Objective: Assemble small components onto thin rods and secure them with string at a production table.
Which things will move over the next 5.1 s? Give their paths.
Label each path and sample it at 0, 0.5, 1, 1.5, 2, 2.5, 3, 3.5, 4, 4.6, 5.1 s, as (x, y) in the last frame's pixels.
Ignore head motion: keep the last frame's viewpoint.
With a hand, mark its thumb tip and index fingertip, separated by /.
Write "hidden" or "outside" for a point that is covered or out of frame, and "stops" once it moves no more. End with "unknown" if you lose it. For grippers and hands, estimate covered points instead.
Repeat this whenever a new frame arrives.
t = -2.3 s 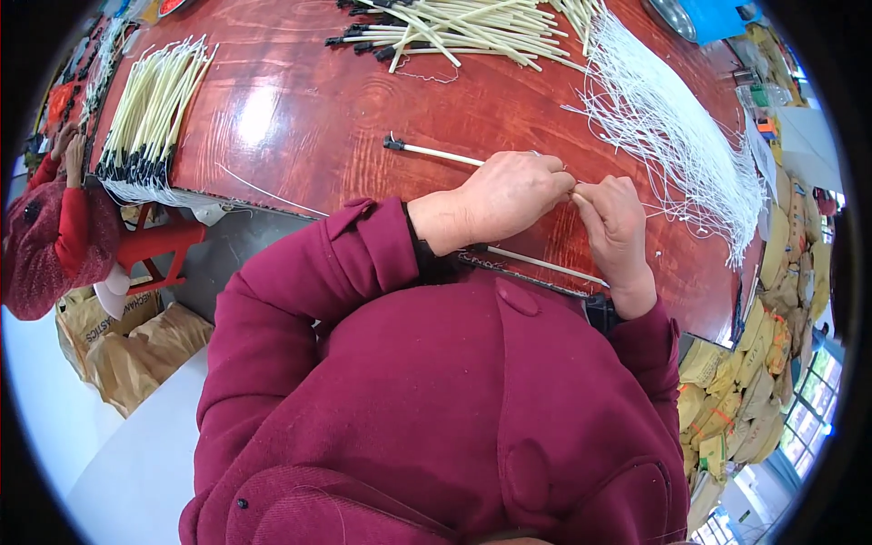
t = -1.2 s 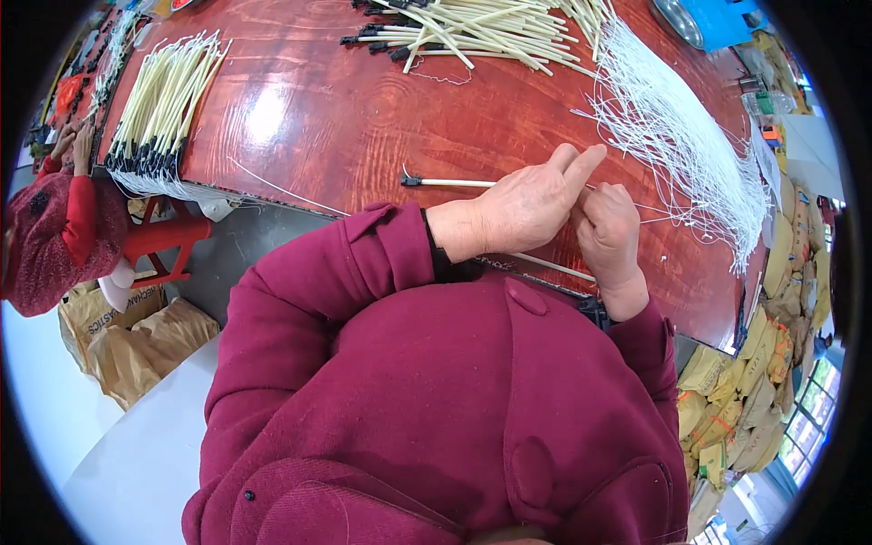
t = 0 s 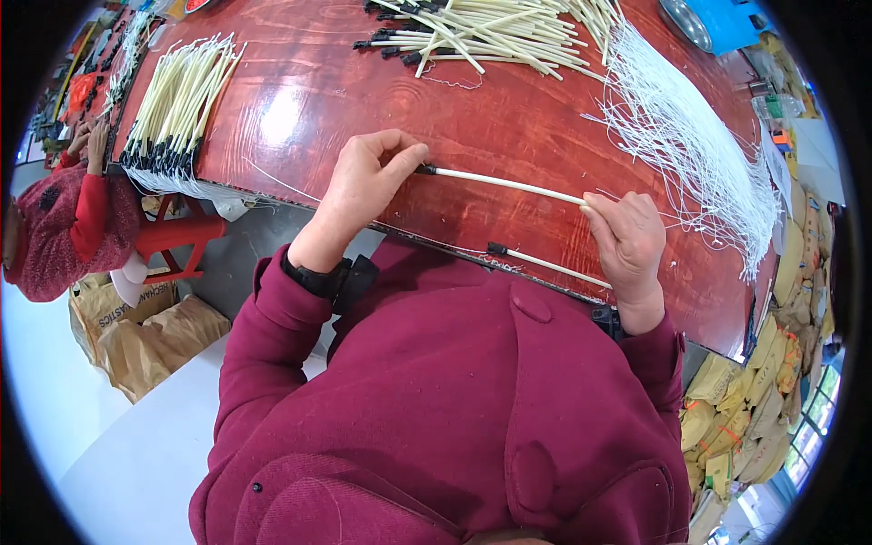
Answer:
cream rod with black tip: (504, 183) (561, 179) (551, 252) (555, 266) stops
white string: (586, 203) (415, 123) (403, 211) stops
white string: hidden (657, 213) (657, 213) (657, 213) (658, 212) (594, 201) (595, 202) (594, 199) (585, 195) stops
left hand: (418, 145)/(415, 158) (296, 97)/(299, 103) (243, 134)/(229, 123) (516, 247)/(524, 226) (562, 195)/(568, 187) (479, 181)/(484, 177) (484, 163)/(479, 155) (476, 157)/(475, 150) (502, 111)/(501, 103) (518, 55)/(519, 53) (518, 75)/(524, 68)
right hand: (586, 209)/(589, 197) (635, 228)/(638, 215) (624, 270)/(634, 245) (613, 287)/(622, 266) (636, 257)/(648, 234) (608, 244)/(627, 197) (608, 263)/(622, 205) (610, 264)/(625, 208) (617, 260)/(624, 210) (614, 256)/(624, 210) (613, 254)/(626, 208)

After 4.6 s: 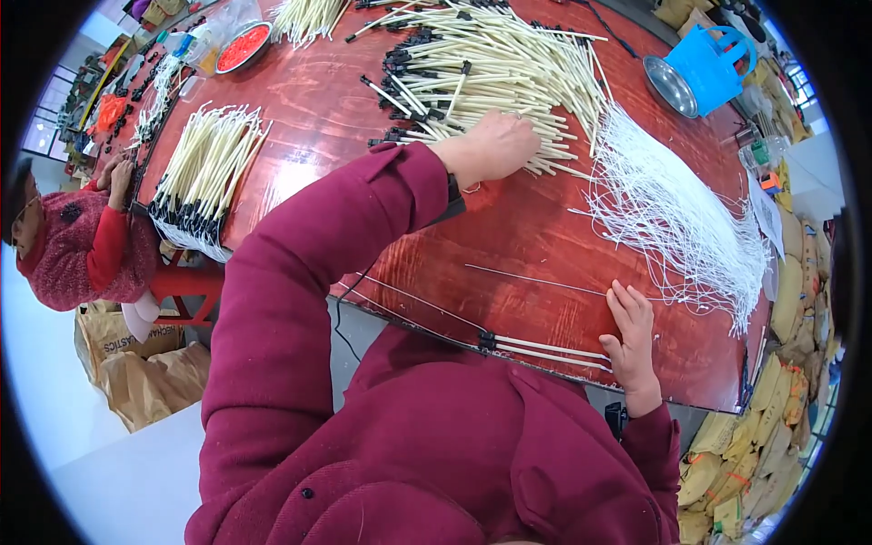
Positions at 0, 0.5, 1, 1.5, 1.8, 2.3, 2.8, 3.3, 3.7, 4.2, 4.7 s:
cream rod with black tip: hidden (499, 168) (383, 254) (389, 254) (393, 254) (499, 254) (503, 257) (543, 321) (548, 340) stops
white string: (572, 287) (572, 287) (572, 287) (566, 284) (567, 284) (569, 286) (623, 302) (408, 277) (382, 282) hidden hidden
left hand: (516, 150)/(517, 147) (513, 179)/(518, 171) (410, 256)/(412, 252) (417, 259)/(420, 254) (422, 259)/(425, 254) (537, 293)/(538, 283) (434, 252)/(422, 244) (252, 222)/(249, 215) (480, 320)/(492, 301) (582, 263)/(582, 248) (639, 247)/(642, 243)
right hand: (598, 337)/(611, 292) (597, 335)/(612, 290) (592, 336)/(610, 290) (590, 335)/(610, 289) (590, 335)/(610, 288) (556, 336)/(581, 274) (554, 288)/(557, 269) (592, 344)/(603, 337) (617, 309)/(630, 291) (642, 268)/(647, 268) (641, 304)/(648, 305)

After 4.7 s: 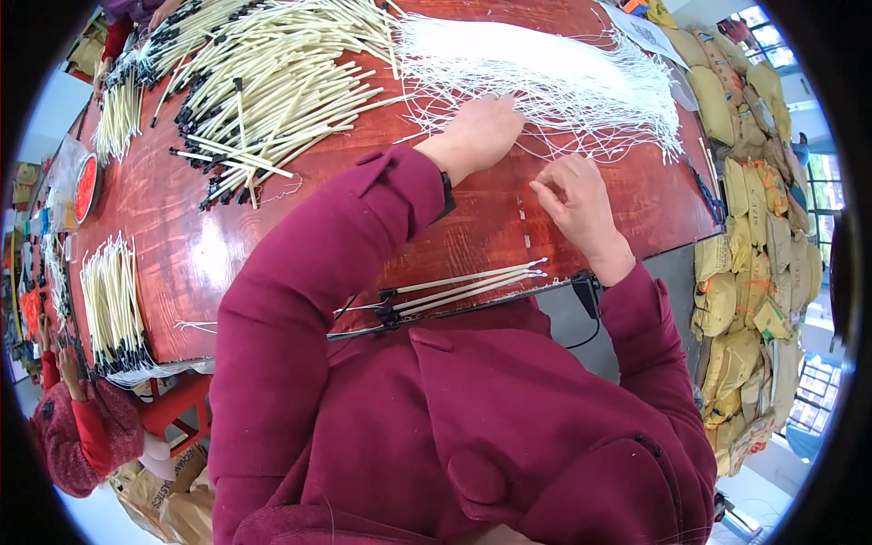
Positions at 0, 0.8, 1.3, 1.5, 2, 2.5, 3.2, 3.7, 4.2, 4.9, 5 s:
cream rod with black tip: hidden hidden hidden hidden hidden hidden (300, 134) (249, 290) (253, 287) (254, 281) (256, 280)
white string: (534, 153) (534, 150) (512, 175) (482, 190) (443, 206) (442, 210) (442, 210) (433, 213) (432, 213) stops
left hand: (507, 131)/(509, 126) (518, 123)/(516, 115) (434, 213)/(435, 208) (417, 221)/(417, 215) (317, 235)/(310, 242) (309, 173)/(301, 172) (310, 138)/(323, 126) (267, 280)/(268, 264) (268, 279)/(271, 260) stops
right hand: (540, 186)/(547, 183) (545, 195)/(548, 185) (531, 209)/(527, 169) (496, 231)/(489, 182) (496, 252)/(494, 194) (496, 250)/(493, 195) (497, 243)/(495, 193) (495, 245)/(493, 192) stops

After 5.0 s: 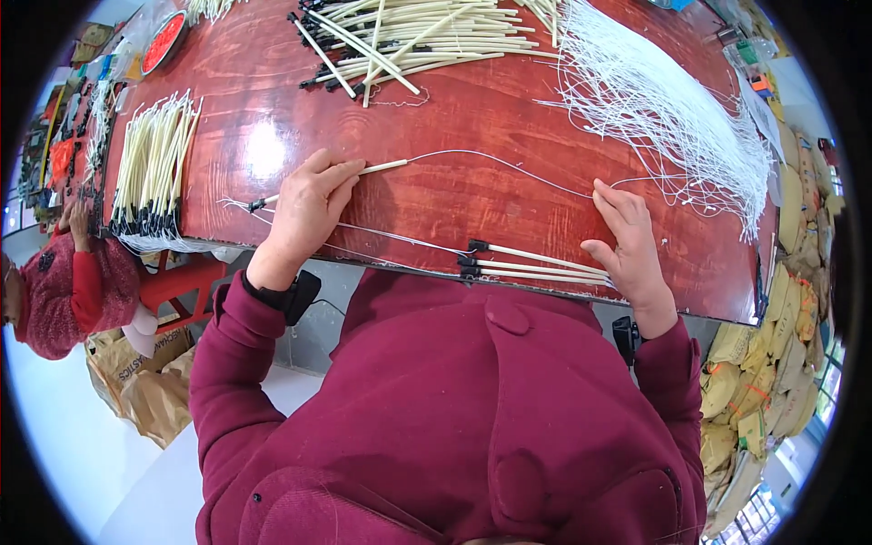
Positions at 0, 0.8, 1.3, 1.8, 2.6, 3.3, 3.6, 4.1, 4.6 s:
cream rod with black tip: (330, 181) (327, 181) (324, 186) (327, 186) (471, 174) (470, 185) (474, 187) stops
white string: (537, 177) (536, 175) (534, 176) (533, 177) (576, 190) (572, 189) (573, 190) (575, 188) (642, 198)
left hand: (350, 180)/(359, 164) (349, 178)/(358, 162) (345, 183)/(355, 167) (350, 184)/(358, 168) (518, 217)/(525, 199) (486, 198)/(496, 191) (492, 203)/(501, 195) (501, 194)/(507, 186) (506, 197)/(510, 190)
right hand: (580, 245)/(595, 191) (580, 245)/(595, 192) (582, 245)/(595, 191) (583, 244)/(595, 190) (564, 249)/(577, 184) (569, 263)/(569, 212) (561, 270)/(564, 211) (571, 231)/(581, 184) (575, 219)/(576, 214)

